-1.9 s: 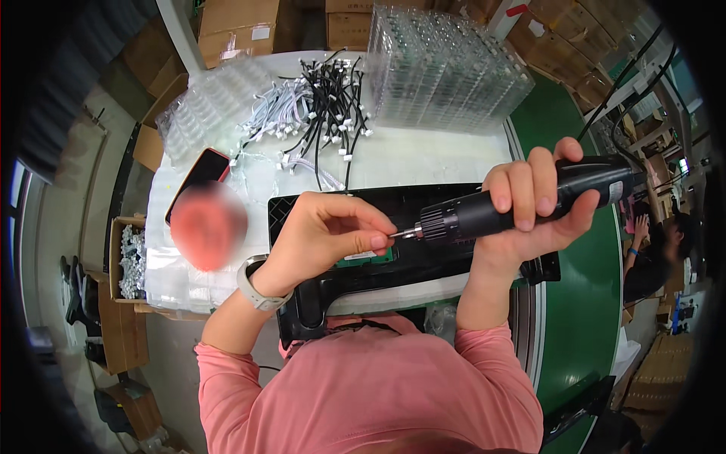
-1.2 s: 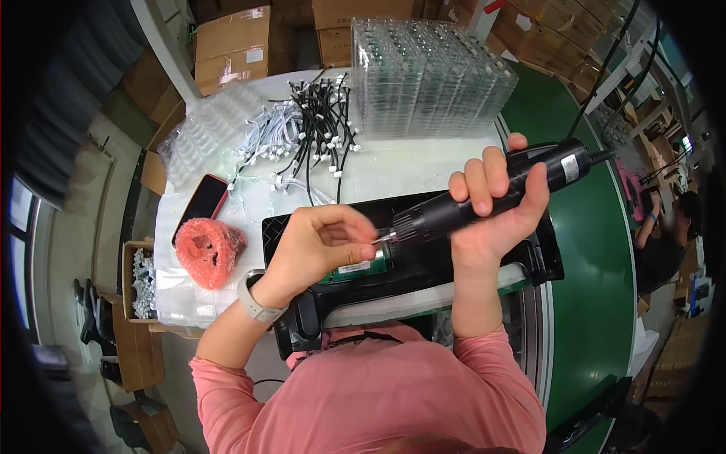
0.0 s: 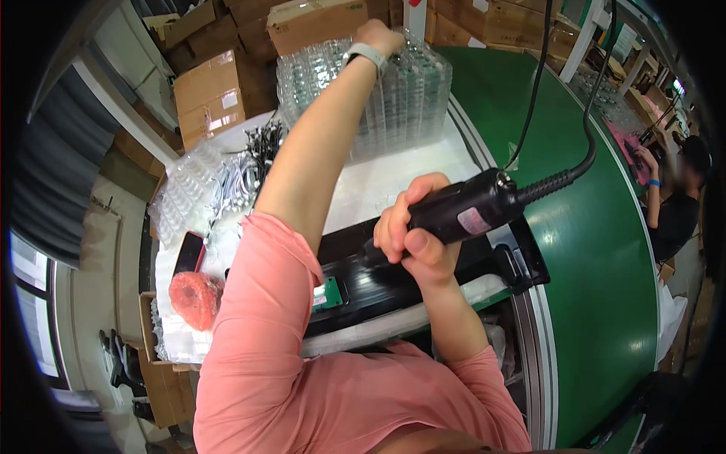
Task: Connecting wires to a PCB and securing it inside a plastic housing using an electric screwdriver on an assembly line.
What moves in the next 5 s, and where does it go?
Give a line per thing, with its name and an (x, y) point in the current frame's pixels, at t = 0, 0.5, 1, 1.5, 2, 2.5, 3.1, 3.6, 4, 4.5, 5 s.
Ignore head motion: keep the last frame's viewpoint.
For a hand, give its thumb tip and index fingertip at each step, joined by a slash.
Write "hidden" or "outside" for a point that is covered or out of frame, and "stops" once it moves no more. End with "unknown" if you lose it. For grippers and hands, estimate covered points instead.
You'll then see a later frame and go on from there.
black electric screwdriver: (448, 216) (422, 225) (281, 257) (260, 262) (243, 258) (250, 261) (337, 169) (395, 173) stops
small green circuit board: hidden (293, 220) (292, 282) (287, 283) hidden hidden (283, 287) stops
short white ribbon cable: hidden hidden hidden hidden hidden hidden hidden hidden (212, 202) (207, 224) (264, 297)
left hand: (396, 41)/(384, 37) (289, 222)/(285, 212) (286, 280)/(286, 274) (291, 278)/(305, 266) (295, 279)/(314, 260) (298, 288)/(323, 253) (280, 268)/(288, 261) (237, 189)/(237, 181) (197, 183)/(199, 185) (219, 223)/(221, 215) (262, 288)/(268, 277)
right hand: (411, 238)/(407, 187) (441, 230)/(397, 173) (251, 271)/(262, 221) (228, 273)/(242, 224) (214, 281)/(225, 240) (224, 288)/(224, 246) (346, 208)/(301, 151) (386, 179)/(380, 149) (263, 236)/(261, 227) (253, 233)/(254, 220) (277, 287)/(272, 256)

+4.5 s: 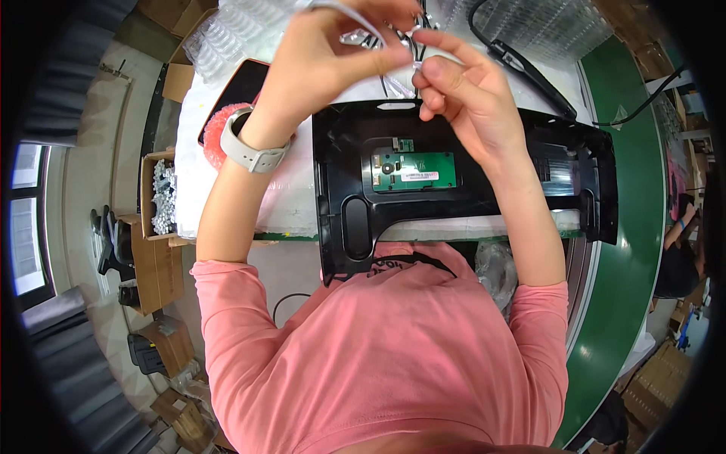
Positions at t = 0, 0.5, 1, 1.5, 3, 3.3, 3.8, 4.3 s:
black plastic housing with green PCB: (465, 168) (465, 168) (457, 165) (452, 166) (440, 171) (456, 168) stops
short white ribbon cable: (361, 19) (375, 153) (380, 149) (371, 157) (370, 147) (382, 144) (376, 147) (376, 147)
left hand: (401, 21)/(399, 14) (373, 140)/(391, 127) (354, 152)/(360, 145) (355, 156)/(368, 145) (372, 105)/(374, 97) (393, 109)/(380, 105) stops
right hand: (428, 59)/(411, 47) (403, 143)/(403, 102) (443, 157)/(448, 145) (438, 154)/(440, 143) (401, 138)/(402, 132) (417, 139)/(422, 134) (457, 189)/(469, 190) (458, 259)/(469, 272)

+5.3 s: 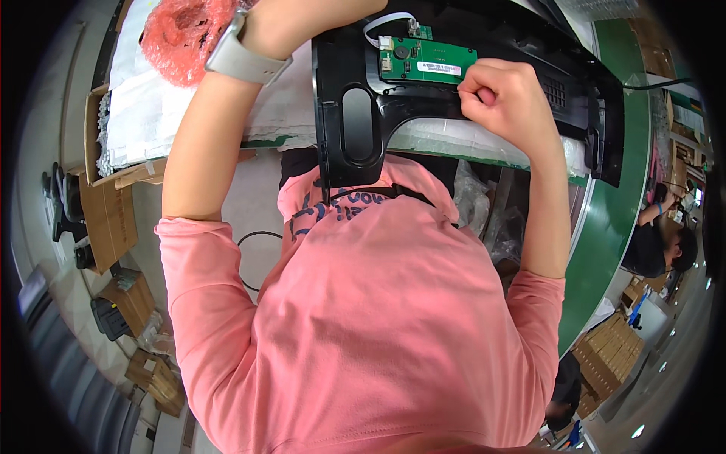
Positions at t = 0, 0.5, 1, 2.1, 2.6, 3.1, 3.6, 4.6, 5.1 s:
black plastic housing with green PCB: (467, 74) (463, 61) (593, 250) hidden hidden hidden (611, 241) stops
left hand: outside (338, 30)/outside (617, 254)/(613, 197) (477, 97)/(491, 87) (482, 101)/(494, 90) (479, 99)/(488, 90) (455, 83)/(469, 69) (212, 35)/(212, 22) (202, 32)/(206, 12)
right hand: (468, 91)/(470, 87) (520, 187)/(512, 156) (415, 242)/(405, 225) outside outside outside (629, 81)/(633, 79) (601, 306)/(596, 315) (591, 301)/(589, 306)

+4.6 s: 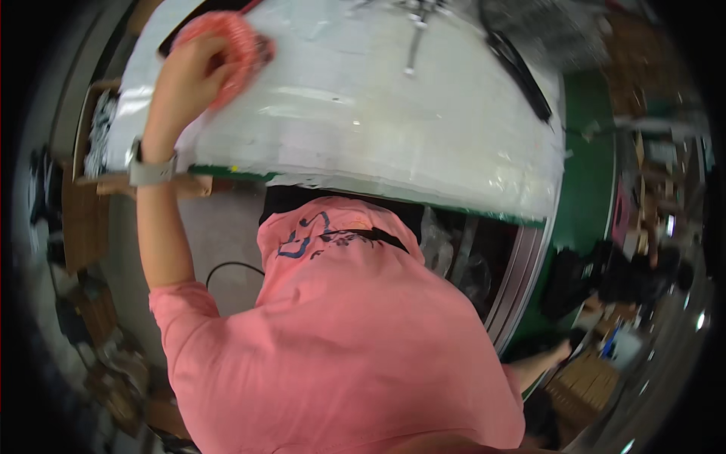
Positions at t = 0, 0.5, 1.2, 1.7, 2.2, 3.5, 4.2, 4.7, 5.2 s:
black electric screwdriver: (521, 76) (521, 76) (521, 76) (521, 76) (517, 80) (617, 137) (631, 186) (641, 179) (605, 156)
black plastic housing with green PCB: hidden (553, 348) (576, 282) (442, 154) (466, 149) stops
left hand: (226, 66)/(228, 53) (214, 59)/(222, 40) (210, 63)/(209, 55) (240, 23)/(237, 17) (458, 67)/(450, 67) (480, 110)/(472, 104) outside outside outside
right hand: (566, 337)/(562, 346) (555, 333)/(554, 339) (582, 297)/(581, 299) (523, 139)/(520, 126) (500, 79)/(502, 50) (657, 163)/(649, 116) (634, 206)/(632, 166) (627, 171)/(621, 136) (637, 172)/(637, 142)

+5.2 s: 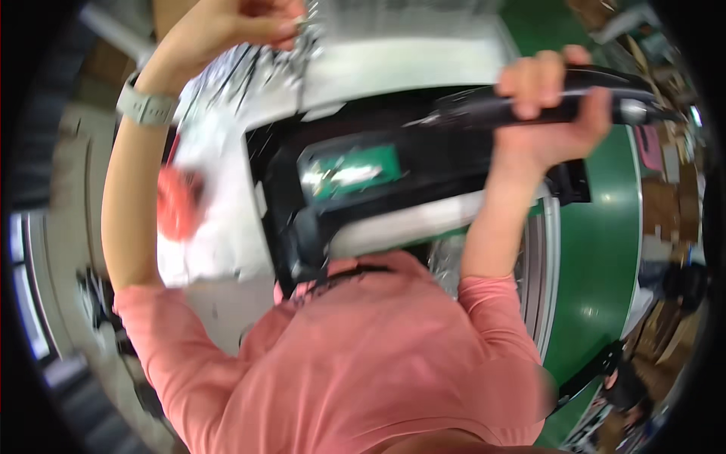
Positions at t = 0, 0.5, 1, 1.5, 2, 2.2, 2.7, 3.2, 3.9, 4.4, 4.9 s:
black electric screwdriver: (544, 102) (352, 110) (397, 89) (346, 104) (312, 108) (307, 112) (459, 14) (431, 53) stops
small green circuit board: (302, 25) (325, 148) (335, 151) (334, 151) (340, 150) (343, 150) (349, 149) (338, 148) stops
short white ribbon cable: hidden hidden hidden hidden hidden hidden hidden (243, 44) (237, 38) (226, 27) (291, 64)
left hand: (290, 27)/(289, 24) (324, 140)/(327, 134) (346, 144)/(382, 136) (356, 134)/(384, 133) (342, 147)/(356, 140) (341, 150)/(352, 142) (338, 145)/(355, 136) (232, 54)/(225, 53) (235, 48)/(237, 34) (222, 37)/(237, 22) (222, 34)/(194, 13)
right hand: (602, 99)/(578, 52) (393, 67)/(322, 30) (455, 66)/(387, 19) (324, 84)/(332, 44) (274, 112)/(291, 76) (271, 115)/(288, 78) (579, 35)/outside (418, 69)/(417, 36) (305, 63)/(303, 62) (329, 56)/(294, 64) (310, 74)/(308, 84)

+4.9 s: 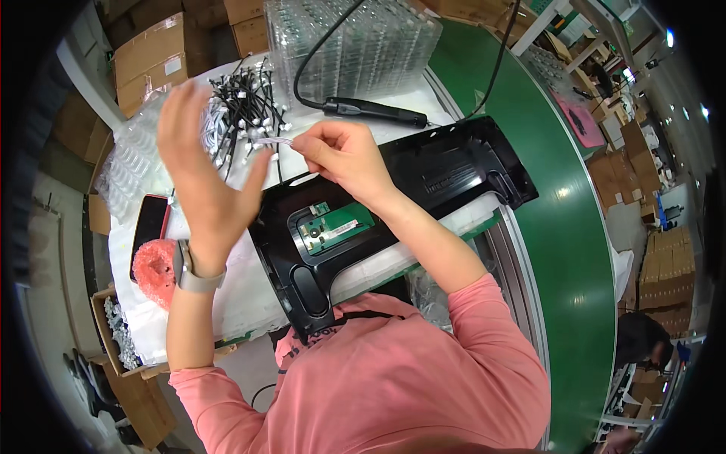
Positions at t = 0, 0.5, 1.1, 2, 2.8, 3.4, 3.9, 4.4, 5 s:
black plastic housing with green PCB: (388, 204) (388, 204) (388, 204) (365, 214) (369, 211) (358, 218) (350, 220) (369, 214) (368, 213)
short white ribbon cable: (276, 141) hidden hidden hidden (313, 205) (306, 211) (299, 217) stops
left hand: (230, 116)/(205, 94) (285, 191)/(296, 172) (281, 220)/(283, 217) (286, 230)/(292, 230) (307, 208)/(310, 206) (303, 192)/(298, 187) (287, 190)/(283, 184) (316, 183)/(308, 175) (314, 183)/(308, 174)
right hand: (293, 149)/(291, 157) (296, 183)/(309, 181) (347, 190)/(361, 196) (343, 196)/(354, 192) (356, 194)/(355, 177) (333, 199)/(324, 193) (319, 208)/(315, 203) (338, 202)/(340, 194) (368, 225)/(371, 221)

